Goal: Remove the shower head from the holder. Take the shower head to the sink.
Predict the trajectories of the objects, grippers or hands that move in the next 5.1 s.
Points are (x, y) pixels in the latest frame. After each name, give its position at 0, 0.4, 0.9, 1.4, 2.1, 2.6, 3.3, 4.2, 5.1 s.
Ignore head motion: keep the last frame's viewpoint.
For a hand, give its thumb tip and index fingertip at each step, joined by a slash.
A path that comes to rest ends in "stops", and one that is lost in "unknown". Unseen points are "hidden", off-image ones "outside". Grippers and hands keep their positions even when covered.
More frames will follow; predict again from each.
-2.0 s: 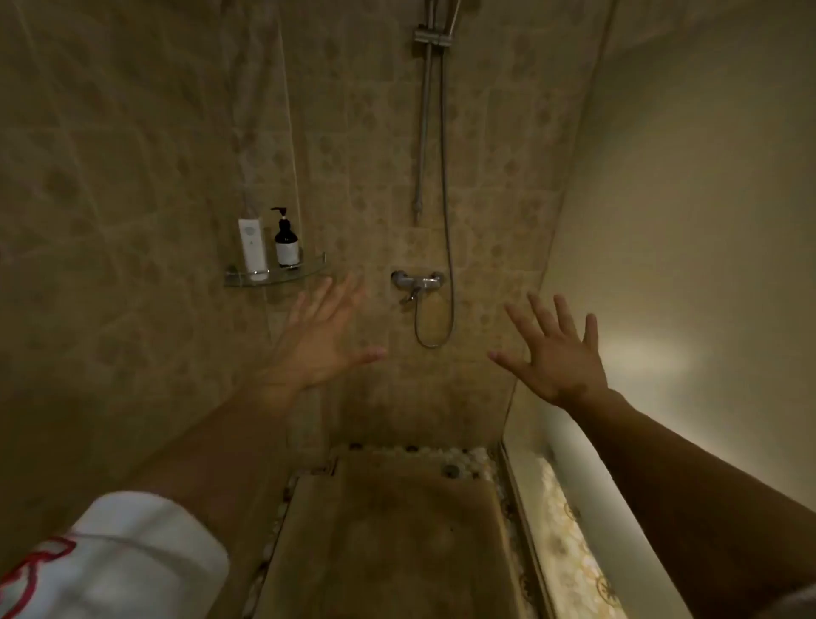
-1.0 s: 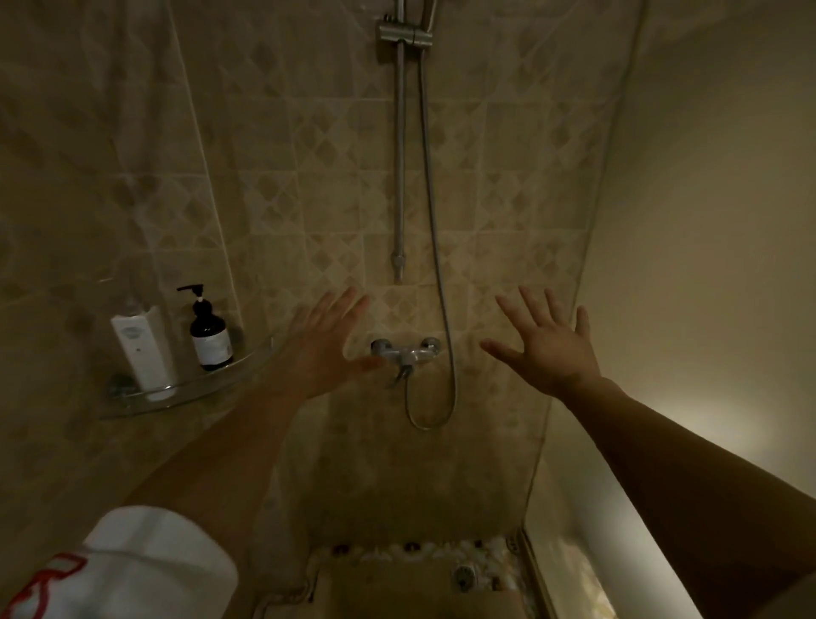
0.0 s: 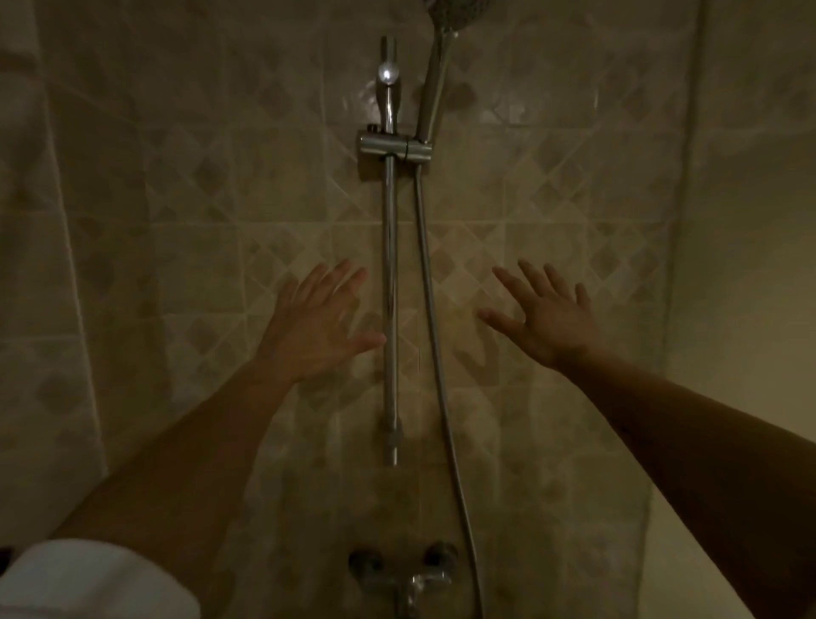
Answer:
chrome handheld shower head: (442, 45) (442, 45) (442, 45) (486, 1) outside (562, 81) (523, 344) (527, 567) (547, 611)
flexible metal shower hose: (445, 415) (445, 415) (445, 415) (445, 415) (427, 218) (491, 279) (457, 501) outside outside
left hand: (384, 332)/(362, 265) (389, 209)/(373, 148) (432, 103)/(418, 31) (438, 86)/(437, 45) (474, 42)/(482, 3) (505, 145)/(507, 127) (466, 417)/(473, 431) (448, 598)/(446, 583) outside
right hand: (482, 311)/(499, 266) (451, 192)/(469, 151) (432, 87)/(452, 43) (432, 87)/(435, 53) (475, 27)/outside (507, 126)/(510, 106) (500, 377)/(512, 361) (563, 544)/(553, 565) (587, 595)/(563, 557)

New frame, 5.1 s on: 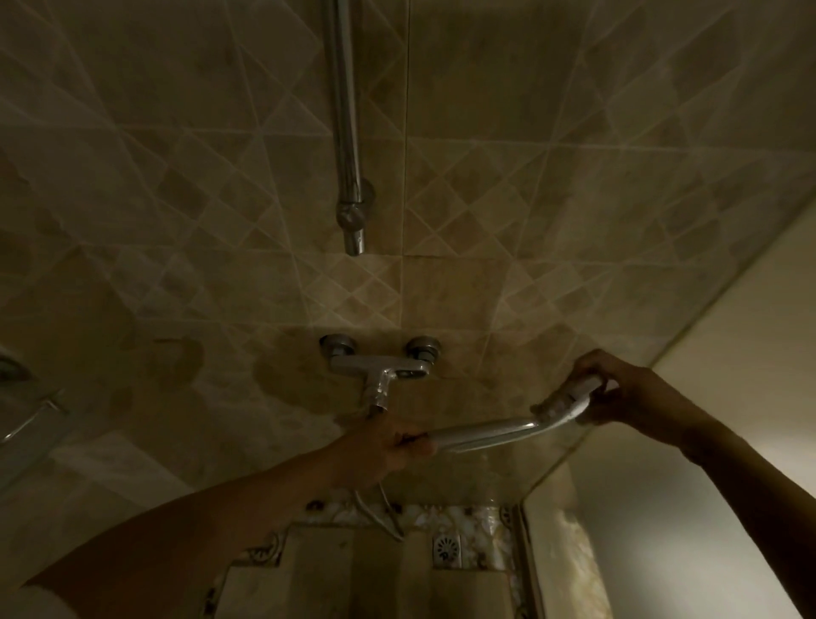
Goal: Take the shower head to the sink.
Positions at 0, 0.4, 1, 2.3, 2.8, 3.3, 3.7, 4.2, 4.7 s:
chrome handheld shower head: (529, 424) (528, 408) (536, 396) (543, 406) (536, 382) (540, 399) (543, 403) (540, 396) (538, 381)
flexible metal shower hose: (385, 510) (372, 523) (386, 509) (375, 506) (379, 492) (370, 500) (369, 492) (379, 488) (373, 487)
left hand: (436, 442)/(426, 468) (437, 430)/(426, 445) (441, 412)/(436, 427) (421, 398)/(420, 405) (417, 386)/(416, 393) (415, 380)/(416, 391) (421, 386)/(422, 391) (423, 376)/(425, 381) (419, 370)/(419, 381)
right hand: (583, 420)/(568, 381) (590, 374)/(569, 377) (599, 413)/(589, 375) (604, 422)/(598, 347) (597, 380)/(582, 374) (584, 424)/(577, 372) (593, 398)/(587, 365) (585, 425)/(590, 380) (603, 417)/(584, 365)

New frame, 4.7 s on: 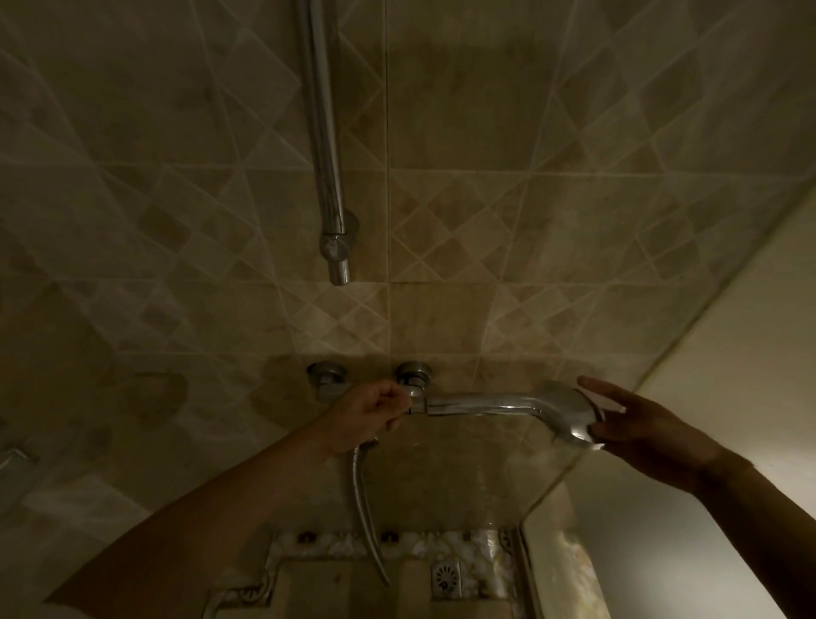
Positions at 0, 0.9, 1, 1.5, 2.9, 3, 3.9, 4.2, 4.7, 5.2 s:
chrome handheld shower head: (529, 406) (536, 421) (536, 421) (537, 396) (535, 419) (534, 414) (550, 410) (559, 387) (566, 297) (596, 81)
flexible metal shower hose: (366, 521) (368, 521) (367, 522) (369, 525) (371, 523) (370, 519) (367, 516) (363, 503) (422, 426) (500, 161)
left hand: (408, 398)/(409, 410) (416, 404)/(418, 416) (415, 404)/(417, 414) (414, 402)/(417, 411) (418, 410)/(420, 415) (417, 408)/(420, 412) (400, 388)/(405, 392) (417, 364)/(420, 363) (475, 158)/(479, 173) outside
right hand: (596, 442)/(574, 387) (590, 452)/(572, 382) (588, 458)/(572, 401) (602, 386)/(579, 388) (583, 446)/(576, 396) (584, 442)/(577, 396) (583, 420)/(577, 370) (584, 392)/(580, 347) (568, 264)/(571, 209) outside

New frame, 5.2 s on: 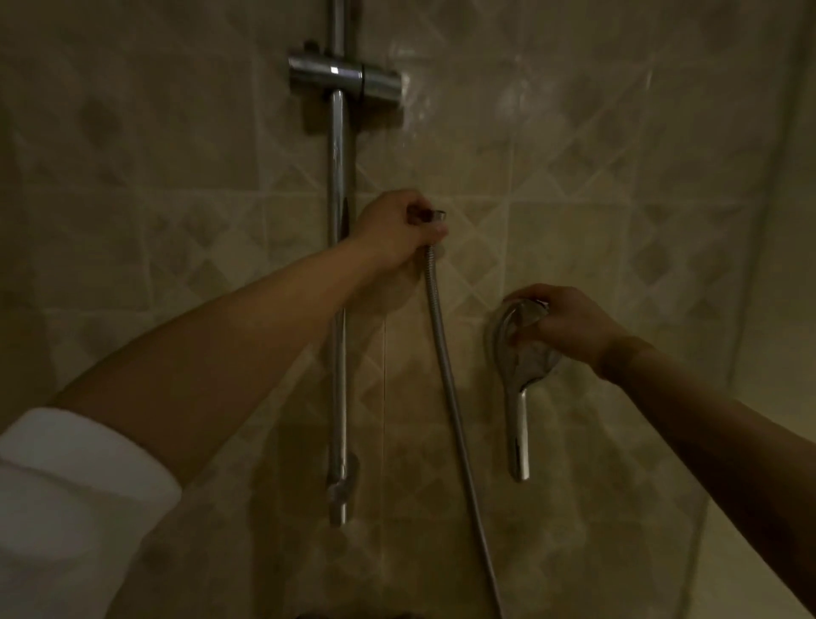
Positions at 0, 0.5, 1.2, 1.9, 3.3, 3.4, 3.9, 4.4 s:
chrome handheld shower head: (519, 380) (504, 283) (505, 287) (540, 322) hidden hidden hidden hidden
flexible metal shower hose: (462, 434) (404, 309) (417, 302) (411, 397) hidden hidden hidden hidden
left hand: (446, 227)/(437, 218) (418, 36)/(410, 28) (396, 39)/(405, 35) (420, 239)/(406, 212) outside outside unknown
right hand: (512, 330)/(503, 306) (483, 236)/(478, 209) (492, 237)/(487, 200) (563, 281)/(559, 261) unknown

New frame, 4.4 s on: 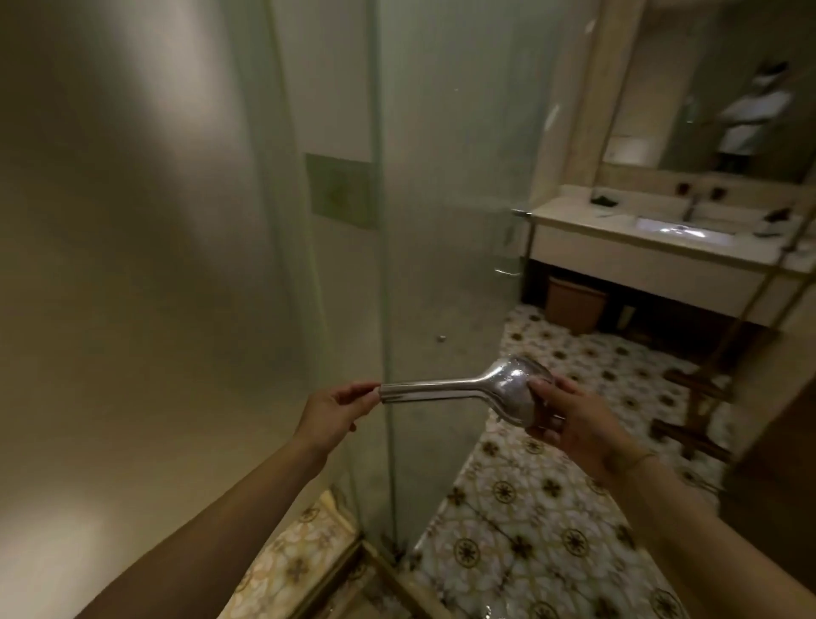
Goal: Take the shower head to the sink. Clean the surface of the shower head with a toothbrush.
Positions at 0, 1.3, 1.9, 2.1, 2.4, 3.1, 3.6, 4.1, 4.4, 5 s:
chrome handheld shower head: (485, 388) (617, 329) (669, 298) (674, 291) (662, 271) (665, 235) (677, 215) (673, 204) (664, 196) (660, 192)
left hand: (377, 395)/(381, 384) (545, 313)/(549, 307) (606, 285)/(607, 283) (613, 279)/(614, 278) (608, 266)/(609, 264) (619, 244)/(619, 240) (649, 227)/(648, 227) (657, 220)/(661, 220) (652, 209)/(649, 214) (649, 204)/(649, 205)
right hand: (529, 383)/(523, 374) (659, 331)/(659, 334) (707, 298)/(710, 301) (709, 292)/(712, 296) (689, 267)/(691, 280) (676, 227)/(693, 228) (687, 208)/(694, 203) (668, 205)/(678, 201) (658, 197)/(668, 196) (657, 193)/(662, 193)

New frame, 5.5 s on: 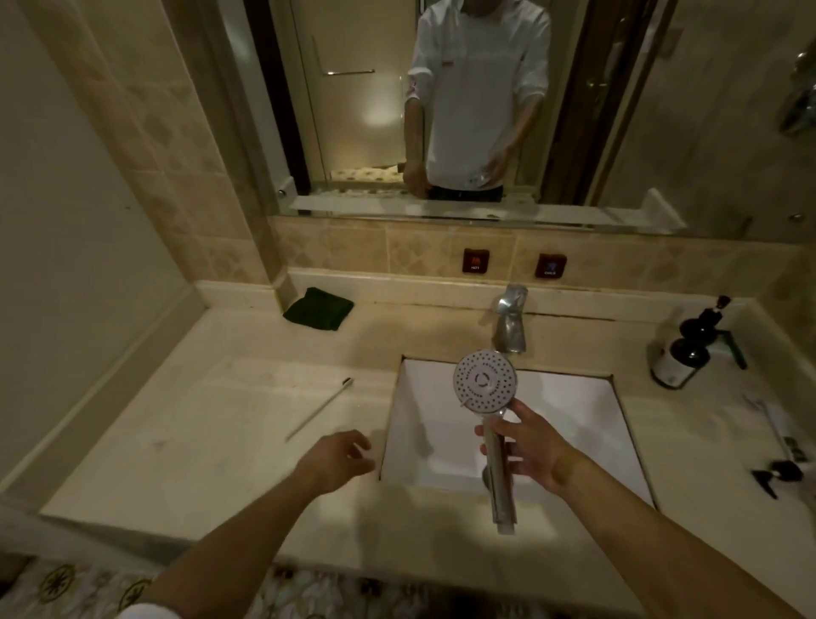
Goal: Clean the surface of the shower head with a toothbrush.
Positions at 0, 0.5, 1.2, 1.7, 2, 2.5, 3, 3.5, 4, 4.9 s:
chrome handheld shower head: (491, 419) (489, 427) (466, 440) (466, 452) (476, 466) (473, 472) (470, 475) (470, 475) stops
thin toothbrush with dark bristles: (320, 408) (326, 403) (311, 393) (349, 381) (406, 420) (429, 436) (430, 434) (439, 447) (433, 448) (429, 426)
left hand: (373, 460)/(366, 450) (329, 424)/(320, 413) (309, 400)/(296, 393) (334, 387)/(333, 396) (390, 425)/(391, 426) (420, 433)/(429, 431) (427, 432)/(435, 430) (433, 445)/(441, 447) (422, 433)/(433, 438) (422, 420)/(434, 423)
right hand: (488, 421)/(487, 401) (488, 427)/(487, 412) (463, 443)/(469, 421) (469, 451)/(467, 435) (478, 462)/(474, 452) (476, 461)/(474, 454) (475, 461)/(472, 455) (474, 464)/(468, 455) (471, 464)/(465, 454) (469, 467)/(461, 459)

